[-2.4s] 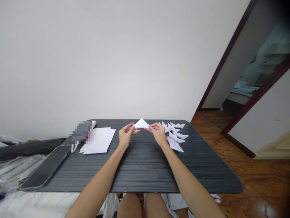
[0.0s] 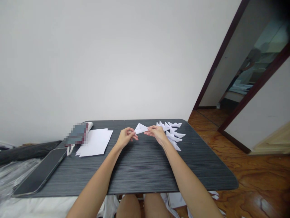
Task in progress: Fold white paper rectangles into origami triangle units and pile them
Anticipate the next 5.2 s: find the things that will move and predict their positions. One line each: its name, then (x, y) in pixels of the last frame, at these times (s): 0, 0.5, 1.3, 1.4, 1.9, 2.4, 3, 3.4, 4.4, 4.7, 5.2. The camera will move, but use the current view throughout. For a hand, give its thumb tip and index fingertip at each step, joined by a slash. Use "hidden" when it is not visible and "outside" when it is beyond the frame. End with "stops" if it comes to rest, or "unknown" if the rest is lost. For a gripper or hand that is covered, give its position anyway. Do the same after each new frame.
white folded paper boat: (141, 128) (142, 128) (140, 130) (140, 129) (140, 133) (140, 134) (138, 131) (139, 131) (143, 135) (142, 132) (140, 131)
left hand: (137, 132)/(136, 132) (139, 133)/(139, 134) (140, 136)/(140, 127) (140, 135)/(139, 127) (138, 133)/(141, 129) (137, 134)/(140, 129) (135, 130)/(137, 130) (139, 133)/(137, 126) (143, 139)/(141, 132) (141, 136)/(140, 131) (139, 134)/(140, 132)
right hand: (147, 128)/(148, 129) (147, 126)/(147, 128) (141, 131)/(139, 128) (140, 132)/(139, 128) (141, 131)/(137, 131) (140, 133)/(138, 133) (142, 131)/(138, 130) (142, 132)/(142, 131) (144, 129)/(143, 131) (143, 130)/(142, 127) (143, 133)/(141, 122)

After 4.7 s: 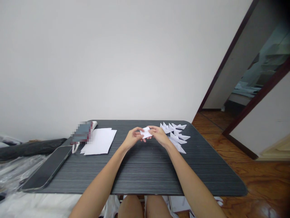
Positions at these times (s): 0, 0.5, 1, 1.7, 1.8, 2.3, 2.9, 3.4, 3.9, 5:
white folded paper boat: (146, 133) (145, 131) (144, 127) (143, 128) (144, 127) (145, 128) (145, 131) (145, 131) (145, 133) (146, 135)
left hand: (146, 137)/(145, 132) (144, 134)/(145, 133) (143, 133)/(144, 127) (140, 130)/(140, 128) (140, 131)/(141, 128) (142, 132)/(143, 131) (141, 132)/(143, 130) (142, 131)/(143, 131) (142, 132)/(143, 133) (145, 135)/(144, 128)

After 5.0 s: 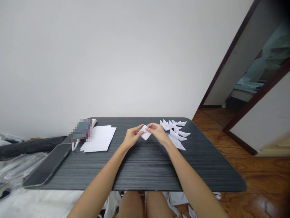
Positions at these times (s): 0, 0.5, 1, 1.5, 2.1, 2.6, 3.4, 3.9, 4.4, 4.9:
left hand: (144, 133)/(144, 125) (143, 131)/(144, 125) (142, 130)/(144, 128) (142, 131)/(141, 137) (141, 129)/(144, 126) (142, 130)/(144, 127) (142, 132)/(142, 136) (144, 134)/(145, 128) stops
right hand: (146, 130)/(146, 127) (147, 130)/(148, 131) (146, 131)/(145, 129) (147, 128)/(146, 132) (149, 129)/(144, 126) (149, 127)/(145, 128) (147, 127)/(145, 130) (143, 131)/(142, 126) (144, 131)/(140, 127) (143, 131)/(139, 125)

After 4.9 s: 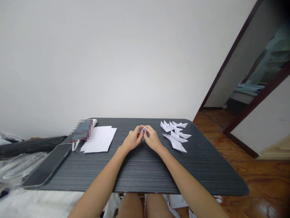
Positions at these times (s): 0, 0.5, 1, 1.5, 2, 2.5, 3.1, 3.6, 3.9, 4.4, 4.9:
white folded paper boat: (144, 130) (142, 130) (142, 128) (143, 132) (145, 133) (146, 133) (148, 132) (144, 133) (145, 133) stops
left hand: (143, 133)/(144, 128) (140, 129)/(143, 129) (145, 133)/(142, 126) (146, 132)/(146, 134) (150, 137)/(149, 139) (146, 131)/(147, 138) (151, 135)/(147, 138) (144, 132)/(146, 132) (143, 132)/(146, 133) (144, 131)/(146, 134) (143, 131)/(145, 136)
right hand: (144, 132)/(140, 126) (146, 130)/(144, 129) (145, 130)/(145, 127) (145, 129)/(144, 131) (146, 128)/(145, 132) (147, 127)/(148, 135) (150, 125)/(152, 134) (146, 132)/(143, 134) (144, 134)/(142, 133) (144, 133)/(142, 132) (145, 134)/(146, 132)

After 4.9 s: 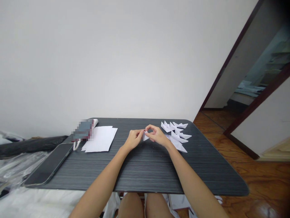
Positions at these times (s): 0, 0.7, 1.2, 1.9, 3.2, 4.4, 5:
white folded paper boat: (145, 136) (146, 132) (145, 134) (145, 130) (145, 131) (145, 129) (156, 130)
left hand: (144, 131)/(146, 136) (143, 134)/(144, 132) (144, 137)/(145, 133) (144, 132)/(145, 130) (145, 134)/(144, 135) (139, 127)/(140, 133) (143, 132)/(145, 134)
right hand: (146, 134)/(146, 132) (150, 133)/(150, 131) (148, 137)/(145, 135) (147, 132)/(149, 132) (146, 132)/(146, 130) (152, 125)/(146, 127) (158, 126)/(155, 126)

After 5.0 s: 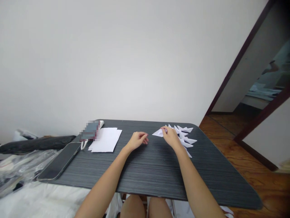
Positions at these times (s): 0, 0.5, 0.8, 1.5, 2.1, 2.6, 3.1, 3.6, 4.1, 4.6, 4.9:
white folded paper boat: (159, 133) (174, 130) (176, 130) hidden hidden hidden hidden hidden hidden hidden hidden
white rectangular paper sheet: (107, 140) (107, 140) (105, 141) (142, 139) (150, 133) (150, 131) (149, 127) (145, 132) (143, 133) (147, 137) (145, 136)
left hand: (147, 135)/(149, 136) (119, 130)/(115, 130) (120, 133)/(116, 133) (138, 128)/(140, 131) (142, 130)/(141, 128) (134, 123)/(146, 128) (138, 130)/(138, 126) (139, 128)/(139, 128) (139, 128)/(138, 127) (144, 133)/(144, 133) (140, 127)/(144, 126)
right hand: (162, 129)/(159, 129) (174, 127)/(171, 128) (172, 127)/(169, 129) (158, 127)/(153, 134) (153, 132)/(151, 130) (158, 132)/(155, 130) (151, 132)/(150, 127) (154, 137)/(146, 127) (152, 140)/(144, 128) (151, 134)/(148, 129) (151, 132)/(150, 132)

